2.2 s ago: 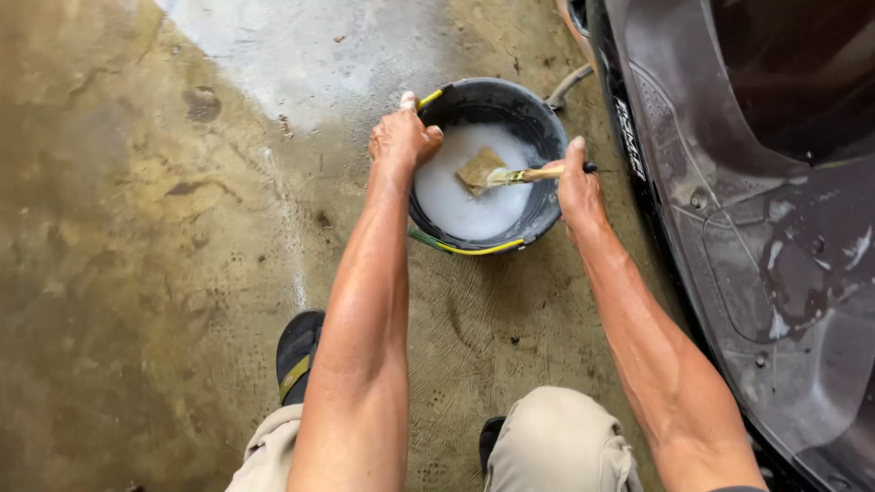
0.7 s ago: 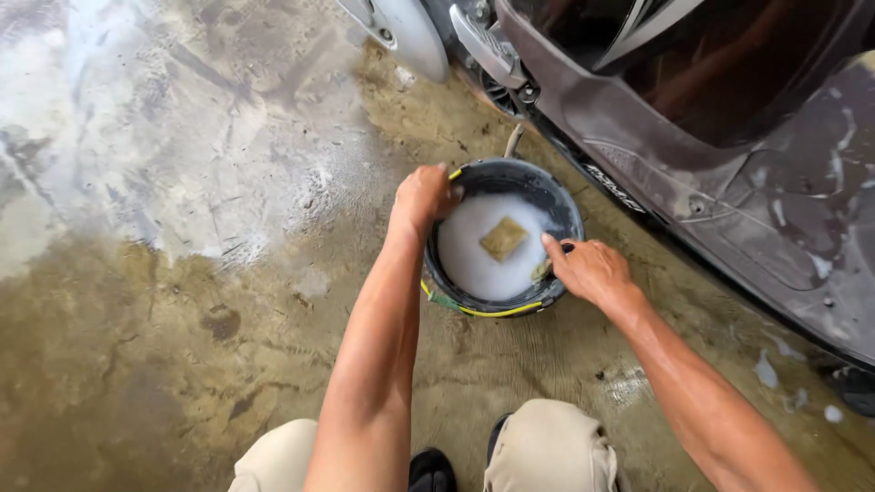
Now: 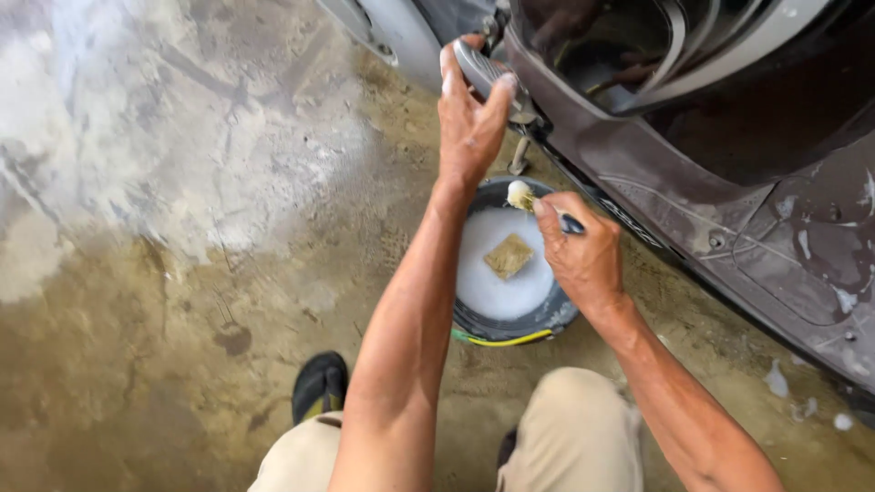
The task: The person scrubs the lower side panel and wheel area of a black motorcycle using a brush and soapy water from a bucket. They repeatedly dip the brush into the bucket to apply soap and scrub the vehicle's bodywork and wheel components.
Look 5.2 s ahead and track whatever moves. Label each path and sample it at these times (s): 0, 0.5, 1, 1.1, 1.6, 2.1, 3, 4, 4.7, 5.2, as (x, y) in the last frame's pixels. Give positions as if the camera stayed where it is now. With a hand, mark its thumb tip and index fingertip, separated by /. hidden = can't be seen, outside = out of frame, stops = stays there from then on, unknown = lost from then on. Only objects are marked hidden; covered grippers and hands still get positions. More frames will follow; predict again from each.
wooden paintbrush with black handle tip: (544, 209) (545, 131) (447, 67) (441, 61) (413, 70) (456, 100) (457, 72) (424, 74) (447, 83) (456, 83)
left hand: (505, 82)/(476, 40) (460, 18)/(459, 20) (459, 10)/(472, 29) (449, 10)/(480, 21) (435, 26)/(433, 15) (438, 22)/(463, 26) (422, 12)/(440, 27) (427, 13)/(449, 46) (440, 21)/(470, 28) (426, 15)/(464, 13)
right hand: (538, 210)/(547, 213) (537, 106)/(557, 136) (432, 51)/(448, 62) (423, 37)/(445, 54) (409, 72)/(414, 66) (452, 91)/(458, 102) (462, 60)/(462, 76) (424, 66)/(424, 77) (447, 66)/(450, 86) (463, 70)/(460, 85)

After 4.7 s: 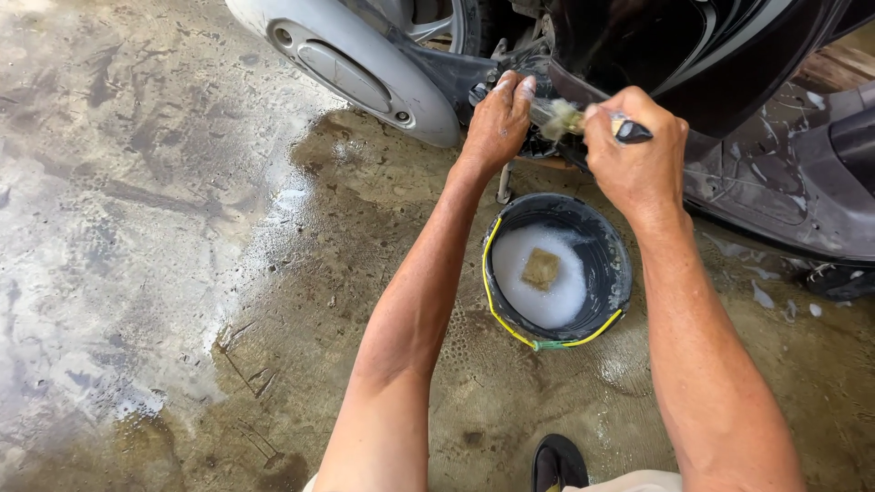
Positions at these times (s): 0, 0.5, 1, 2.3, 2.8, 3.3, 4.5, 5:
wooden paintbrush with black handle tip: (596, 124) (595, 125) (573, 121) (559, 112) (586, 122) (591, 105) (624, 126) (632, 119)
left hand: (528, 84)/(530, 89) (525, 79)/(515, 79) (526, 92)/(529, 90) (522, 96)/(529, 82) (526, 94)/(533, 76) (530, 104)/(536, 80) (480, 84)/(456, 79) (466, 82)/(451, 86)
right hand: (597, 112)/(600, 126) (600, 114)/(604, 125) (566, 116)/(568, 119) (553, 106)/(560, 112) (587, 115)/(589, 122) (589, 94)/(586, 105) (613, 104)/(616, 129) (619, 84)/(617, 112)

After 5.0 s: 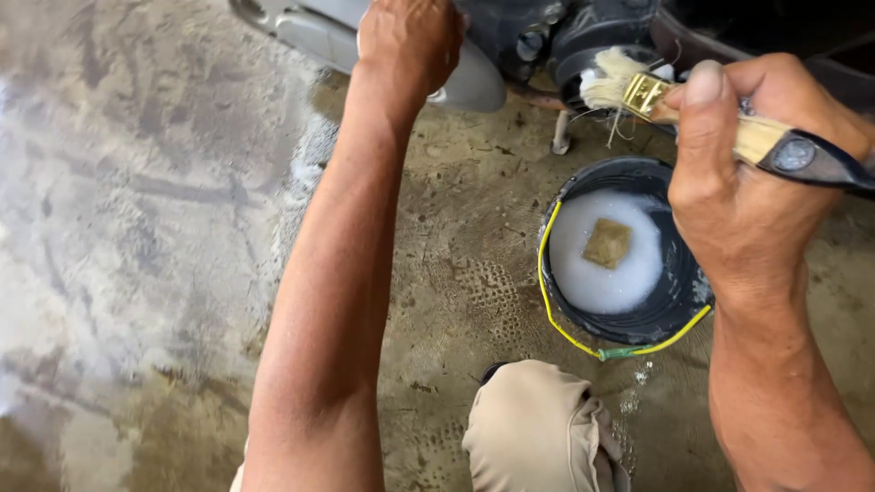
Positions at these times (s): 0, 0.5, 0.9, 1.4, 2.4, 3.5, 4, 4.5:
wooden paintbrush with black handle tip: (718, 123) (652, 87) (593, 86) (612, 69) (629, 137) (610, 89) (621, 124) (669, 136)
left hand: (454, 16)/(433, 22) (492, 14)/(474, 5) (501, 12)/outside (542, 42)/(535, 12) (591, 3)/outside (556, 17)/(562, 8) (555, 22)/(552, 19) (590, 37)/(574, 8)
right hand: (702, 66)/(692, 105) (631, 48)/(635, 89) (576, 101)/(583, 79) (583, 78)/(601, 67) (621, 146)/(626, 144) (594, 99)/(611, 79) (610, 136)/(619, 108) (658, 139)/(660, 132)

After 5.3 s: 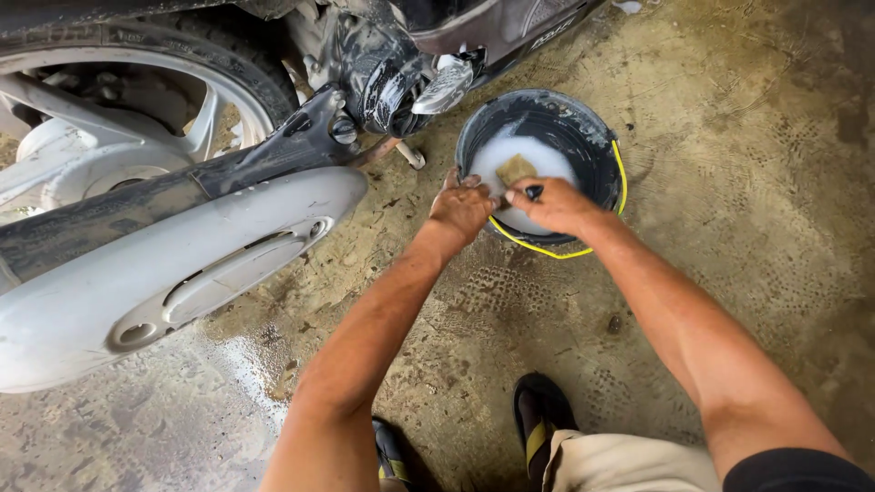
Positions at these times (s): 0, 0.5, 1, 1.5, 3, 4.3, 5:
black bucket with yellow handle: (539, 169) (510, 203) (499, 216) (494, 221) stops
wooden paintbrush with black handle tip: (520, 197) (499, 228) (482, 234) (502, 222) (362, 146) (327, 93) (325, 90)
left hand: (466, 217)/(491, 204) (448, 249)/(450, 244) (431, 273)/(435, 243) (472, 240)/(468, 241) (310, 124)/(303, 113) (288, 113)/(294, 53) (277, 105)/(306, 65)
right hand: (514, 198)/(510, 197) (494, 229)/(503, 231) (478, 239)/(489, 246) (494, 224)/(508, 231) (370, 157)/(368, 150) (318, 114)/(324, 78) (329, 128)/(321, 84)

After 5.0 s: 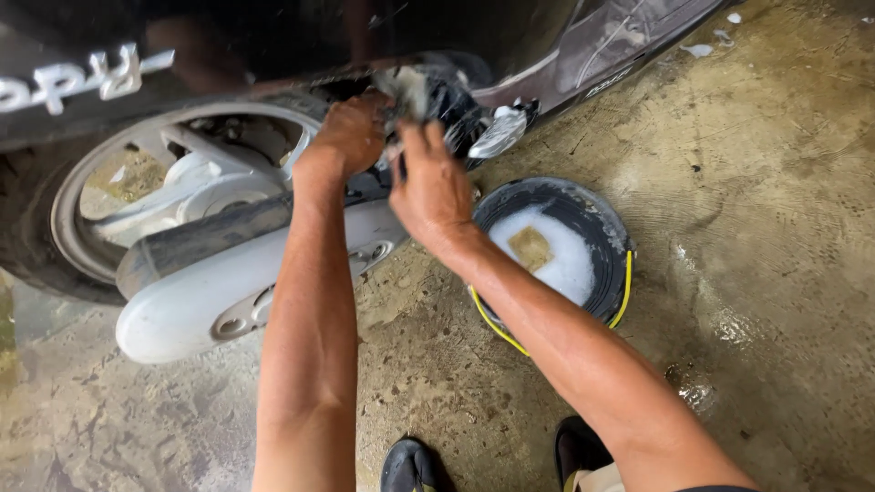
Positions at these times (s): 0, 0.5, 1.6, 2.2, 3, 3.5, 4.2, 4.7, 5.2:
wooden paintbrush with black handle tip: (406, 130) (450, 120) (416, 154) (438, 174) (455, 174) (454, 183) (448, 193) stops
left hand: (362, 138)/(390, 105) (376, 110)/(388, 108) (404, 103)/(411, 94) (402, 111)/(394, 104) (398, 108)/(392, 107) (395, 106)/(405, 83) (394, 105)/(399, 88) stops
right hand: (405, 162)/(404, 125) (448, 160)/(445, 120) (417, 172)/(416, 151) (434, 201)/(434, 182) (453, 194)/(453, 188) (455, 198)/(454, 190) (453, 190)/(444, 188) (443, 199)/(441, 179) (440, 204)/(435, 189)

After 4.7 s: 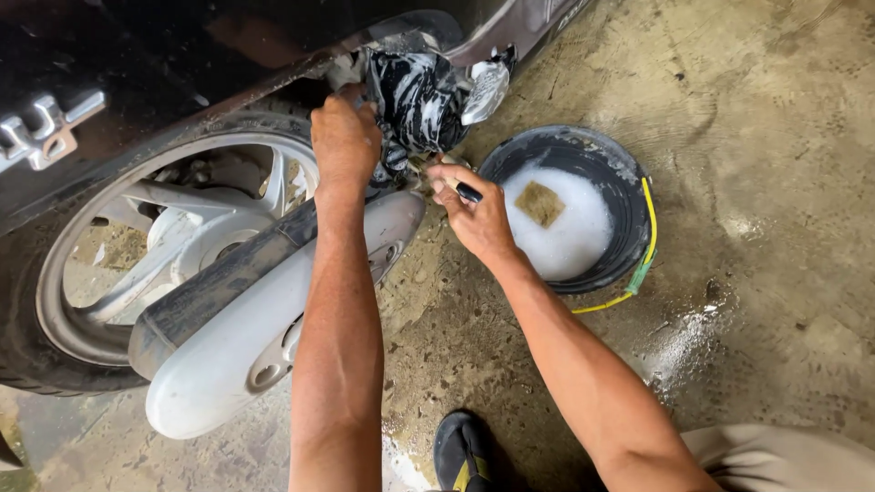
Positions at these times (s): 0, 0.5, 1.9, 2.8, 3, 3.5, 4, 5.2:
wooden paintbrush with black handle tip: (443, 179) (444, 184) (437, 189) (434, 172) (417, 156) (420, 156) (408, 127) (376, 112)
left hand: (364, 111)/(362, 93) (367, 111)/(364, 96) (373, 108)/(369, 104) (378, 109)/(366, 116) (376, 109)/(365, 112) (375, 107)/(356, 118) (375, 105)/(366, 112) (328, 88)/(356, 101)
right hand: (440, 192)/(432, 173) (438, 198)/(429, 184) (427, 198)/(419, 190) (429, 182)/(418, 175) (418, 170)/(403, 164) (419, 160)/(408, 150) (408, 138)/(396, 124) (388, 155)/(362, 132)

